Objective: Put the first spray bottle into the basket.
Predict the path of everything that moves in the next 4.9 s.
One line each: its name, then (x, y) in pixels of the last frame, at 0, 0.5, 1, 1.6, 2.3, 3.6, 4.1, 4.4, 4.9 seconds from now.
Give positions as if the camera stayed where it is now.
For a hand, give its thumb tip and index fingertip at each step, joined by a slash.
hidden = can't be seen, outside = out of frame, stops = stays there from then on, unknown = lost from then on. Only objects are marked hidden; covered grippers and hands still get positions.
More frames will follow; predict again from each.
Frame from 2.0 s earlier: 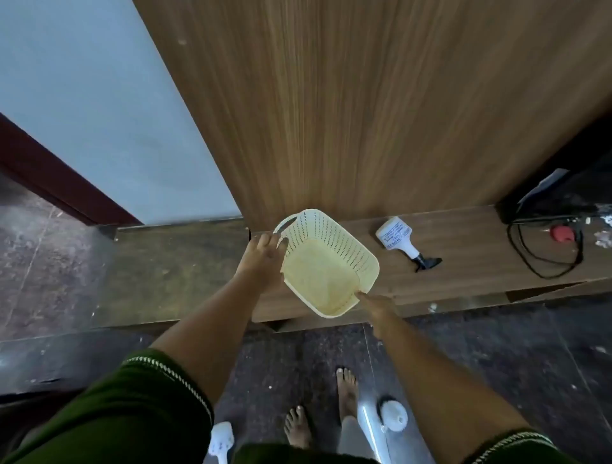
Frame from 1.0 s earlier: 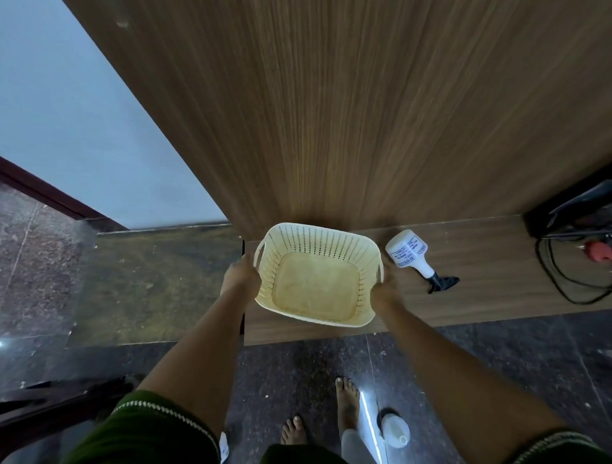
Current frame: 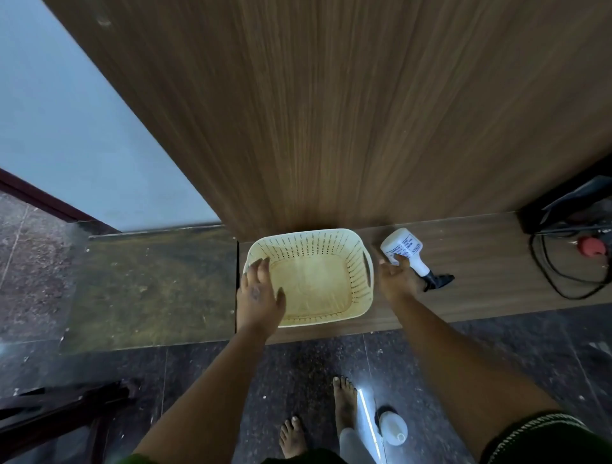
white spray bottle with blue text: (409, 254) (409, 254) (410, 256) (407, 227) (289, 266) (280, 260) (281, 267) stops
left hand: (282, 289)/(264, 258) (405, 263)/(395, 240) (406, 257)/(391, 235) (397, 215)/(374, 207) (278, 282)/(270, 270) (279, 273)/(277, 256) (280, 275)/(263, 253) (253, 285)/(248, 266) (157, 405)/(140, 396)
right hand: (381, 262)/(395, 257) (427, 279)/(447, 290) (434, 278)/(436, 284) (463, 219)/(463, 222) (295, 248)/(303, 253) (267, 251)/(279, 246) (279, 251)/(290, 243) (279, 266)/(289, 262) (205, 346)/(201, 328)

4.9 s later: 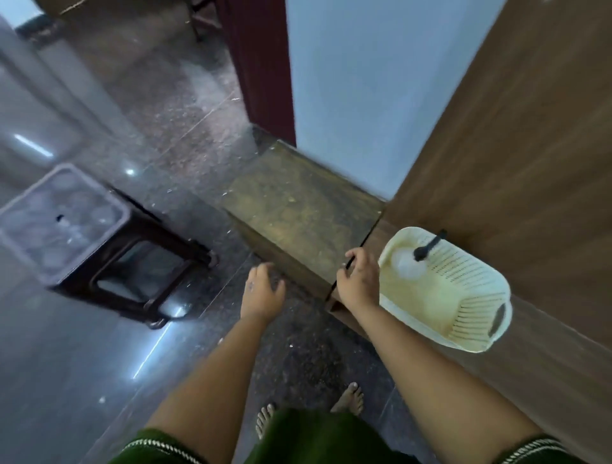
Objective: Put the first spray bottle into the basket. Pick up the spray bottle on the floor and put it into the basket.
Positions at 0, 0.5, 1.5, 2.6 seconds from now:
white spray bottle with black trigger: hidden (198, 358) (215, 363) (243, 302)
left hand: (282, 284)/(273, 269) (172, 388)/(159, 384) (195, 380)/(189, 384) (215, 284)/(214, 284)
right hand: (343, 271)/(347, 257) (229, 348)/(229, 332) (226, 366)/(214, 351) (242, 331)/(260, 285)

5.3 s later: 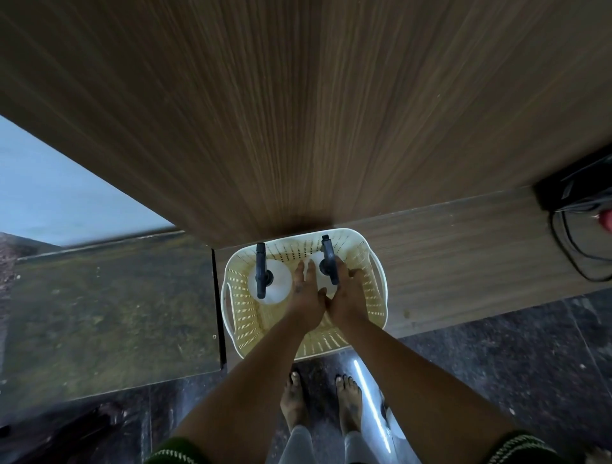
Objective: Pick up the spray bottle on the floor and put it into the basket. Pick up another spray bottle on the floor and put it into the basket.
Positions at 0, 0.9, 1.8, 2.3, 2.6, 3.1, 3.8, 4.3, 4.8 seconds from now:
left hand: (317, 287)/(306, 257) (307, 313)/(297, 291) outside outside outside outside outside outside outside
right hand: (320, 291)/(335, 255) (332, 315)/(345, 288) outside outside outside outside outside outside outside

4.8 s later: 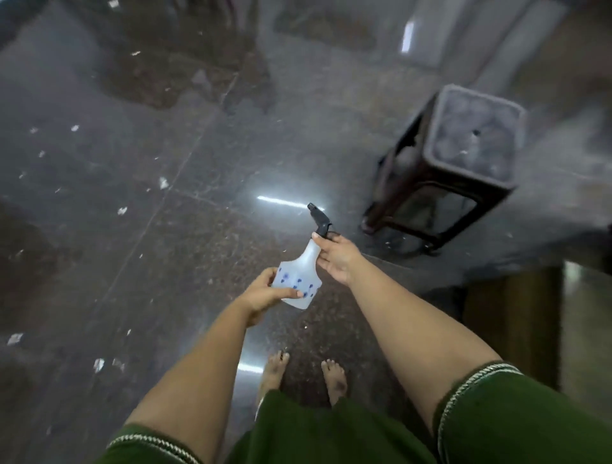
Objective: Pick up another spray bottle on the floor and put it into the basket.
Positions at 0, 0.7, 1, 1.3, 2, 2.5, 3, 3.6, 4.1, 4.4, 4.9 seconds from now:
white spray bottle with blue dots: (301, 273) (531, 410) outside outside outside outside outside outside outside outside outside
left hand: (304, 298)/(289, 277) (528, 446)/(528, 391) outside outside outside outside outside outside outside outside outside
right hand: (309, 239)/(315, 236) outside outside outside outside outside outside outside outside outside outside

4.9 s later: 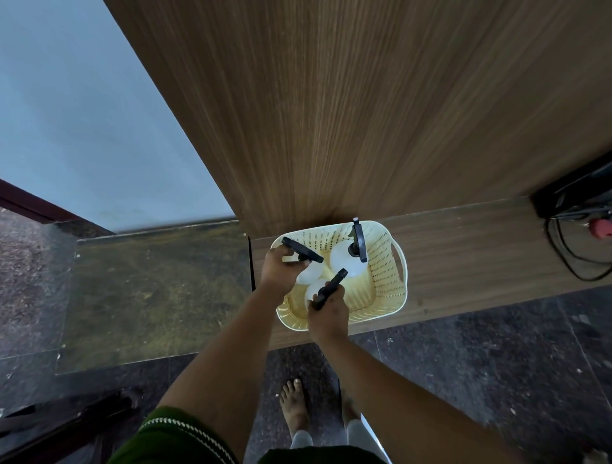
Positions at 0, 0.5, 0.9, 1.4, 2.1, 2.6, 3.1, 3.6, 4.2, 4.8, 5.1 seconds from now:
white spray bottle with blue dots: (320, 295) (318, 295) (316, 295) (316, 296) (314, 297) (312, 297) (308, 297) (307, 297) (312, 297) stops
left hand: (308, 261)/(299, 252) (311, 259)/(304, 248) (310, 255)/(301, 247) (299, 250)/(280, 240) (312, 254)/(307, 240) (317, 258)/(309, 240) (303, 242)/(297, 239) (314, 242)/(308, 239) (305, 246)/(305, 241) (308, 255)/(300, 231) (308, 258)/(297, 231)
right hand: (316, 302)/(324, 290) (307, 298)/(321, 283) (305, 298)/(318, 290) (310, 300)/(321, 290) (309, 298)/(318, 292) (306, 300)/(314, 290) (301, 299)/(310, 293) (302, 299)/(310, 293) (302, 299)/(316, 296) (300, 304)/(324, 284) (309, 312)/(324, 302)

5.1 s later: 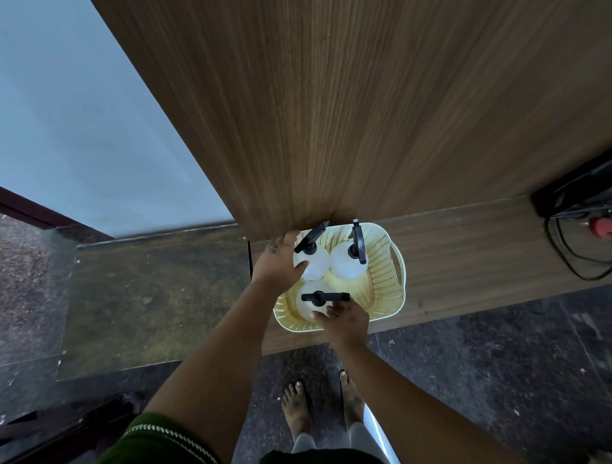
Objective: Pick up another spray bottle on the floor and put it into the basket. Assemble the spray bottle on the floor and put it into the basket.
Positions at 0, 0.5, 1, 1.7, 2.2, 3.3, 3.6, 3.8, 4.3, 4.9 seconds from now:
white bottle body: hidden hidden hidden (440, 450) (421, 431) outside outside (415, 458) (416, 455) (431, 445)
black spray head with tube: hidden hidden hidden outside outside outside outside outside outside (488, 460)
left hand: (307, 261)/(296, 234) (318, 263)/(302, 238) (412, 384)/(405, 356) outside/(413, 443) (416, 445)/(422, 413) (433, 459)/(425, 436) (430, 458)/(422, 438) (429, 452)/(420, 431) (434, 451)/(424, 431) outside/(460, 444)
right hand: (309, 315)/(324, 305) (330, 319)/(345, 310) (411, 385)/(413, 379) outside outside outside outside outside outside/(501, 463) (482, 454)/(485, 461)

